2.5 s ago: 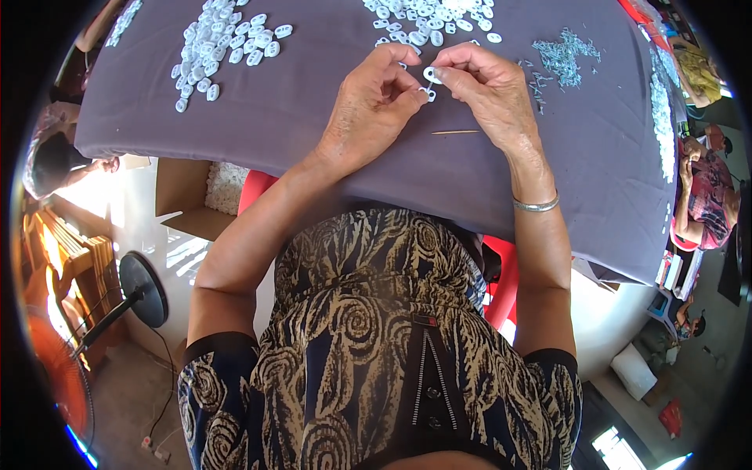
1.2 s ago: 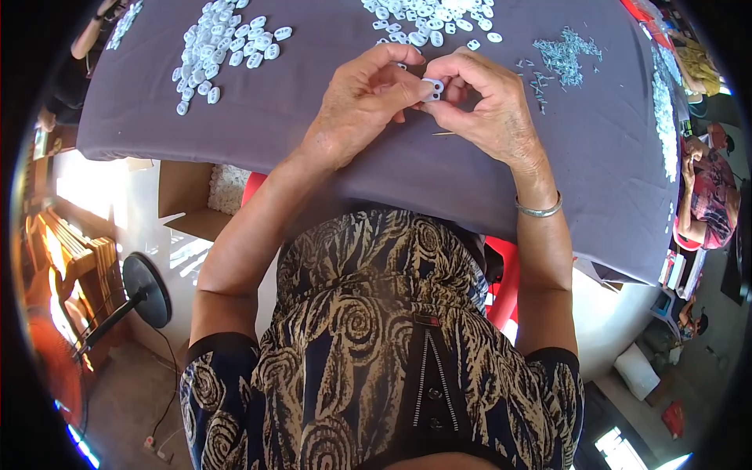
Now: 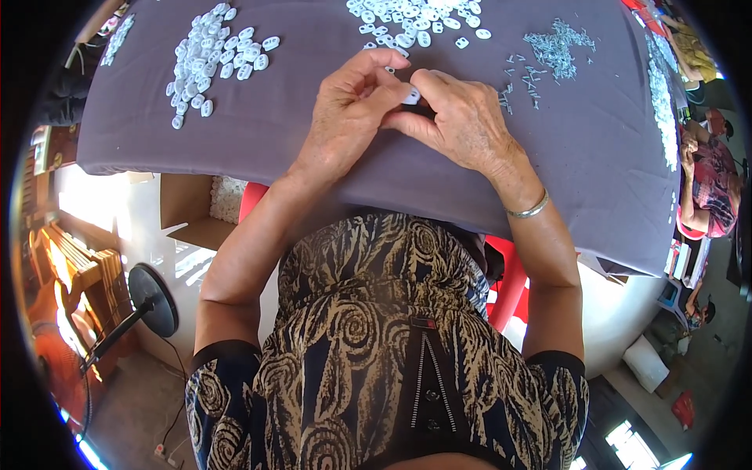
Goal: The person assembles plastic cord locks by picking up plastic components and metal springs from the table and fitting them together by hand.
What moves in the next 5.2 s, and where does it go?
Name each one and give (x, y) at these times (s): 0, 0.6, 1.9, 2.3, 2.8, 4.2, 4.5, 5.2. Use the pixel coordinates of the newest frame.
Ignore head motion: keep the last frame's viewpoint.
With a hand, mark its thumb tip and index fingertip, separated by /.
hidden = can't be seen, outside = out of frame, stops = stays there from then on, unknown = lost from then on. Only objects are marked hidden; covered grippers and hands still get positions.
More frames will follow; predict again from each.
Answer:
white cord lock plunger: (462, 42) (463, 43) (405, 82) (406, 90) stops
left hand: (403, 85)/(409, 64) (307, 37)/(307, 18) (399, 86)/(400, 60) (392, 92)/(397, 61) (399, 90)/(403, 64) (408, 91)/(405, 66) (408, 90)/(403, 68) (406, 88)/(396, 70)
right hand: (400, 103)/(428, 97) (473, 40)/(476, 35) (413, 85)/(411, 86) (432, 80)/(430, 80) (513, 72)/(518, 71) (415, 75)/(413, 77) (412, 77)/(412, 76) (406, 77)/(414, 81)

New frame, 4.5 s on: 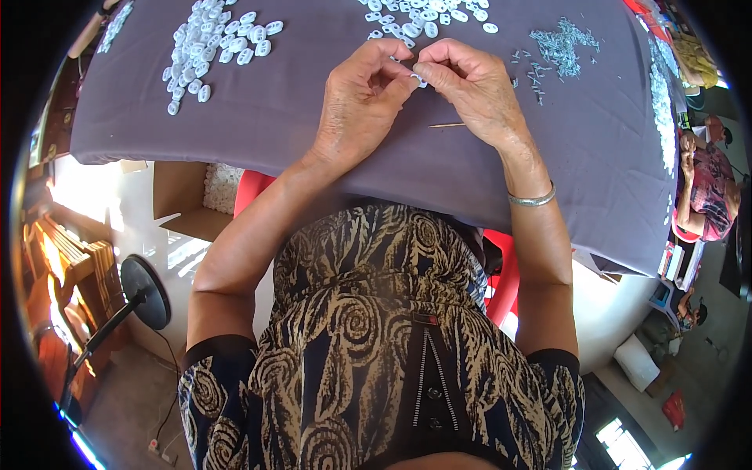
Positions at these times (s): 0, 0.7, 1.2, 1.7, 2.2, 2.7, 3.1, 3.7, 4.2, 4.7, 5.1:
small metal spring: (419, 75) (419, 71) (418, 68) (409, 62) (413, 63) (415, 63) (416, 60) (418, 62) (418, 67) stops
white oval cord lock shell: (490, 28) (490, 28) (490, 28) (490, 28) (489, 32) (476, 48) (466, 62) (459, 63) (423, 54) stops
right hand: (418, 67)/(417, 66) (411, 66)/(419, 71) (460, 38)/(453, 48) (517, 31)/(516, 27) (489, 34)/(496, 28) (468, 52)/(479, 50) (487, 36)/(491, 37) (461, 62)/(463, 58) (427, 46)/(420, 43) stops

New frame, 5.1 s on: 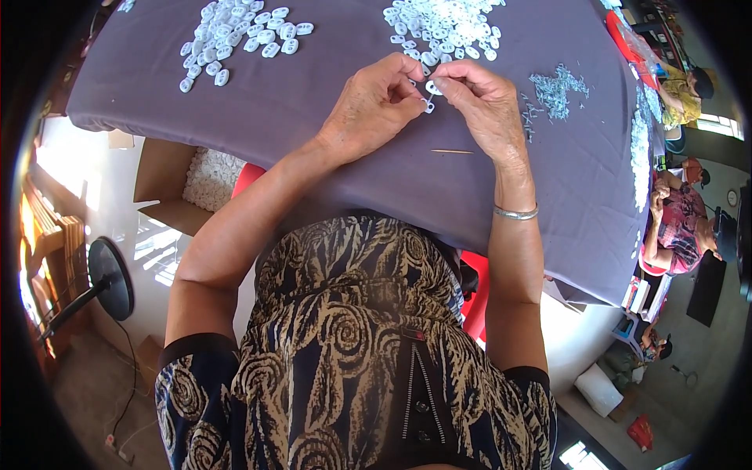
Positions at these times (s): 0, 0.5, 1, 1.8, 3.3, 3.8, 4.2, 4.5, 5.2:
white oval cord lock shell: (434, 87) (434, 85) (432, 87) (426, 94) (431, 109) hidden hidden hidden hidden
left hand: (420, 102)/(419, 83) (419, 102)/(420, 83) (420, 102)/(419, 83) (419, 101)/(419, 82) (427, 101)/(436, 85) (426, 104)/(446, 88) (396, 78)/(405, 74) (281, 23)/(285, 17) (395, 78)/(401, 68)
right hand: (440, 80)/(435, 76) (439, 79)/(435, 76) (439, 81)/(435, 75) (431, 87)/(427, 83) (419, 114)/(431, 96) (420, 117)/(436, 117) (426, 102)/(444, 104) (473, 74)/(482, 83) (427, 70)/(434, 64)

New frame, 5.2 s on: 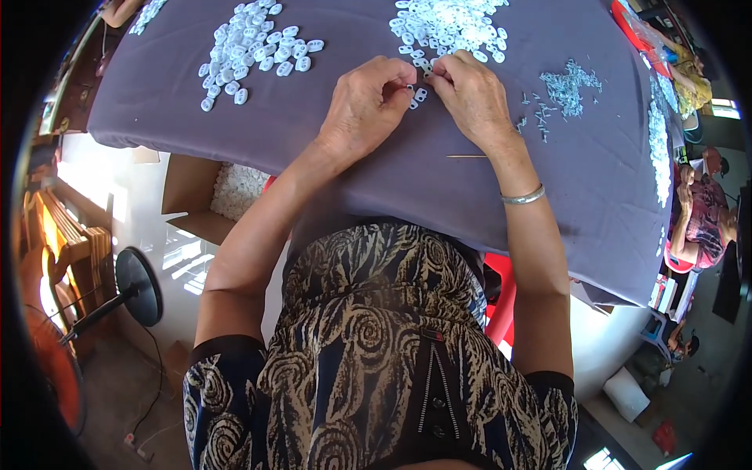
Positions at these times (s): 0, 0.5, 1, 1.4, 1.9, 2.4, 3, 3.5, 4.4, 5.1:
white cord lock plunger: (428, 76) (433, 90) (423, 93) (432, 95) (443, 97) (440, 99) (452, 120) (451, 120) (442, 102) (440, 102)
left hand: (407, 90)/(411, 79) (427, 99)/(425, 72) (414, 91)/(414, 80) (409, 84)/(412, 85) (440, 102)/(443, 95) (436, 103)/(443, 96) (450, 121)/(458, 115) (449, 120)/(456, 115) (441, 105)/(438, 75) (436, 103)/(435, 73)
right hand: (439, 78)/(444, 73) (441, 90)/(436, 91) (437, 93)/(439, 88) (428, 107)/(432, 103) (454, 99)/(449, 103) (449, 102)/(441, 104) (513, 118)/(516, 116) (500, 99)/(505, 104) (451, 86)/(443, 87) (443, 88)/(442, 91)

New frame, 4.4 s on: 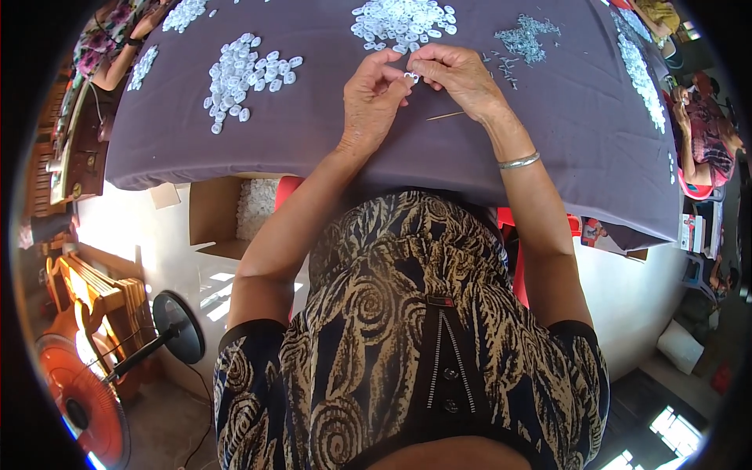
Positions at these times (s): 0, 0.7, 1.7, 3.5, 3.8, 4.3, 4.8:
left hand: (411, 81)/(401, 57) (407, 81)/(398, 57) (404, 78)/(393, 56) (403, 89)/(392, 64) (400, 88)/(388, 64) (398, 85)/(389, 62) (376, 62)/(383, 72)
right hand: (414, 63)/(409, 66) (408, 66)/(410, 70) (418, 71)/(418, 79) (412, 82)/(411, 81) (407, 84)/(409, 85) (408, 86)/(411, 91) (416, 81)/(415, 87)

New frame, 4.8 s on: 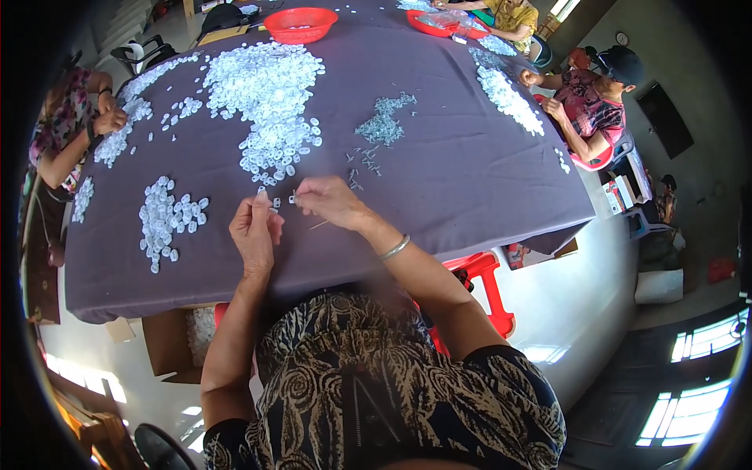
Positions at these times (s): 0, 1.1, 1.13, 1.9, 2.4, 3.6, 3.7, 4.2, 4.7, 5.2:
white cord lock plunger: (294, 200) (292, 199) (292, 199) (290, 201) (291, 203) (247, 186) (246, 185) (249, 186) (251, 185) (263, 187)
small metal spring: hidden (292, 192) (292, 192) hidden hidden (242, 181) (242, 181) (245, 181) (247, 181) (261, 182)
left hand: (261, 194)/(269, 200) (264, 193)/(271, 197) (268, 194)/(273, 196) (286, 205)/(286, 195) (288, 207)/(287, 195) (244, 190)/(234, 185) (243, 190)/(234, 185) (246, 189)/(238, 184) (248, 189)/(240, 184) (261, 192)/(254, 187)
right hand: (296, 199)/(297, 204) (296, 199)/(297, 203) (296, 199)/(297, 203) (298, 201)/(298, 206) (298, 203)/(299, 207) (303, 172)/(311, 185) (292, 183)/(297, 186) (288, 195)/(287, 189) (286, 192)/(285, 186) (313, 180)/(318, 177)

